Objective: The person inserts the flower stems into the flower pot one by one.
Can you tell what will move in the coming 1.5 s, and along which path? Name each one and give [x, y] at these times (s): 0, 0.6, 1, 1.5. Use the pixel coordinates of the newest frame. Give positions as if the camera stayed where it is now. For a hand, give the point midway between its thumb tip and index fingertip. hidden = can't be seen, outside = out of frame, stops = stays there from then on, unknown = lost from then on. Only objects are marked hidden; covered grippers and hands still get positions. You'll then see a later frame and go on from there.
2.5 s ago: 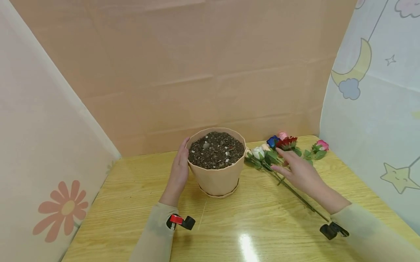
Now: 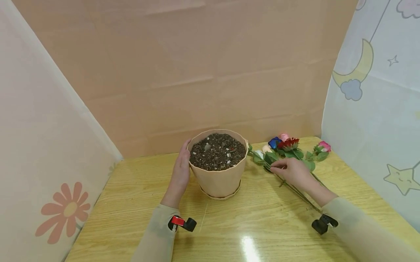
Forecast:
peach rose: [262, 160] [267, 130] [269, 116] [267, 99]
right hand: [275, 171] [276, 148] [272, 134] [268, 113]

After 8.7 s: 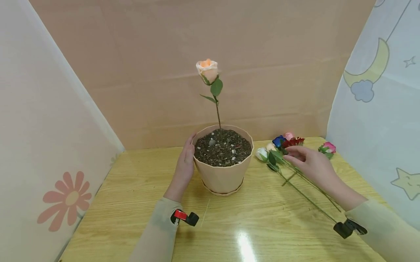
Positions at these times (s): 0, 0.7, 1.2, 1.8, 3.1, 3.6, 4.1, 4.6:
white rose: [281, 174] [281, 174] [281, 174] [281, 174] [283, 176] [284, 159] [287, 130] [289, 98]
right hand: [290, 155] [294, 175] [295, 182] [295, 186] [296, 187] [295, 170] [295, 145] [290, 118]

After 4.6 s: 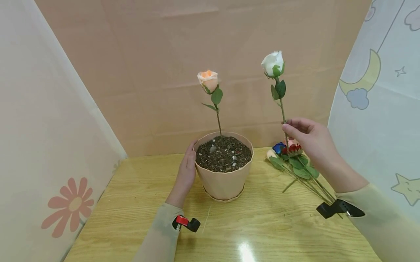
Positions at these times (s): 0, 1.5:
white rose: [282, 105] [245, 87]
right hand: [287, 125] [245, 113]

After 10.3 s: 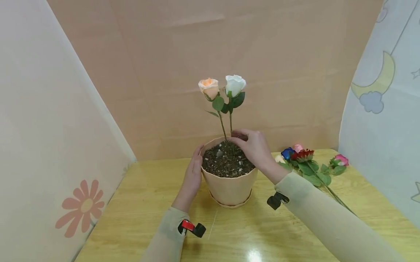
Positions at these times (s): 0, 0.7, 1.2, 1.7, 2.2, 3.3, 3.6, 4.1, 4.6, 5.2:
red flower: [316, 175] [316, 175] [316, 175] [316, 175] [316, 175] [317, 177] [318, 177] [319, 172] [320, 165] [309, 151]
right hand: [233, 136] [269, 132] [295, 146] [319, 165] [334, 179] [336, 189] [336, 190] [338, 186] [336, 176] [317, 157]

